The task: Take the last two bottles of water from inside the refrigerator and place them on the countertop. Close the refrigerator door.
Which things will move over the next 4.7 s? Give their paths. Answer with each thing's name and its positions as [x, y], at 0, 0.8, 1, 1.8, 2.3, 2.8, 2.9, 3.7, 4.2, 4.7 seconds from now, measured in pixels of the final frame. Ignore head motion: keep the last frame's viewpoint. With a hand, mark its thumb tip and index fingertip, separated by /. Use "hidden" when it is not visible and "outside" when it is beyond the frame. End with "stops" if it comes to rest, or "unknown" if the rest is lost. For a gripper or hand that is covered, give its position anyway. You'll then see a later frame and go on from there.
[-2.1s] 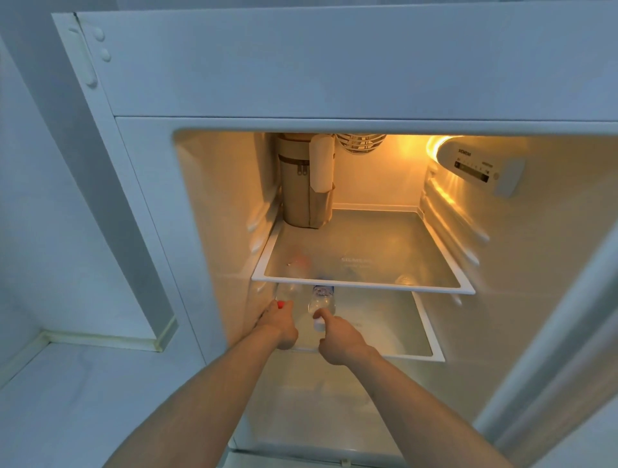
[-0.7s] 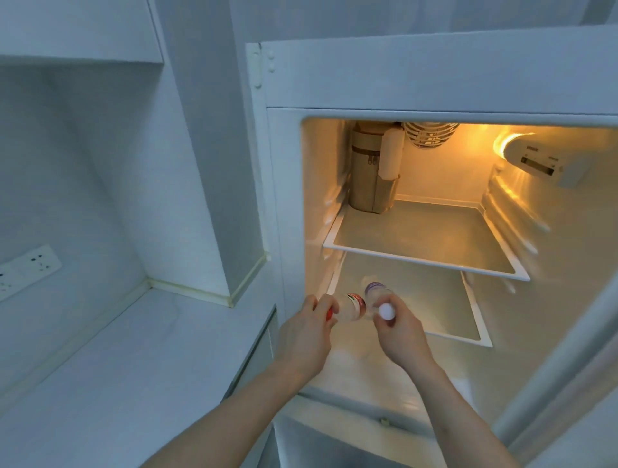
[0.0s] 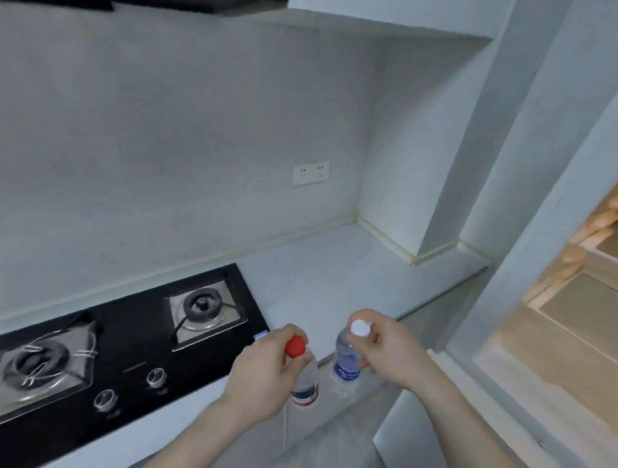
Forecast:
red-capped water bottle with red and white label: [304, 378] outside outside outside outside outside outside outside outside outside
white-capped water bottle with blue label: [349, 360] outside outside outside outside outside outside outside outside outside
left hand: [310, 351]/[303, 347] outside outside outside outside outside outside outside outside outside
right hand: [349, 336]/[350, 333] outside outside outside outside outside outside outside outside outside

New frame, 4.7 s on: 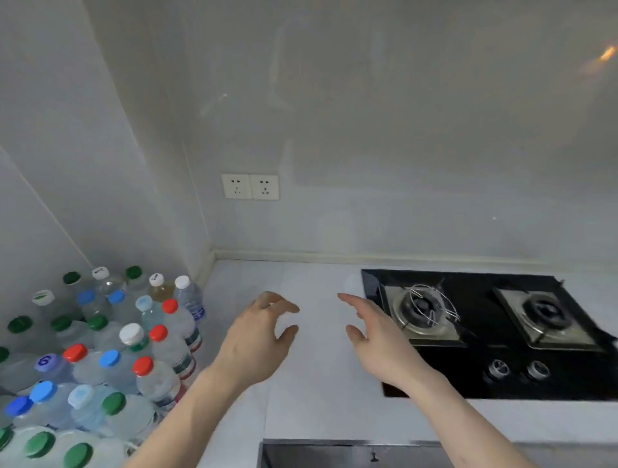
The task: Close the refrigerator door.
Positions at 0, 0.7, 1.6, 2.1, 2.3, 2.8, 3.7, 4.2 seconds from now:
left hand: [294, 324]/[298, 308] outside unknown
right hand: [352, 322]/[340, 292] outside unknown

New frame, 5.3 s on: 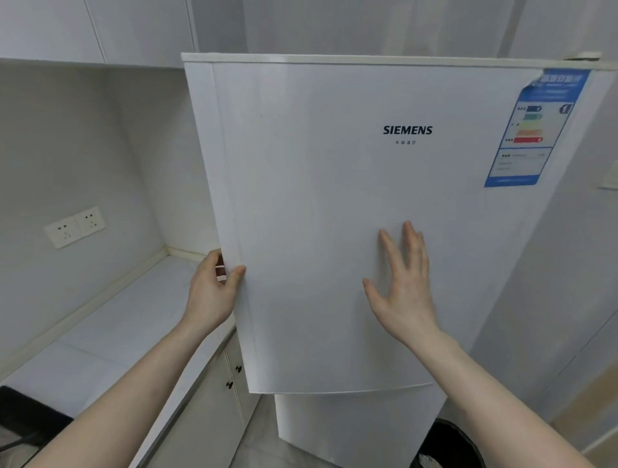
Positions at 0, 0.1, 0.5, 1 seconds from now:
white upper refrigerator door: [372, 227] [370, 220] [378, 211] [380, 206]
left hand: [239, 266]/[236, 256] [242, 254]/[238, 244] [256, 235]/[251, 221] [263, 245]/[252, 213]
right hand: [367, 279]/[386, 231] [363, 273]/[382, 225] [354, 265]/[373, 219] [348, 266]/[367, 219]

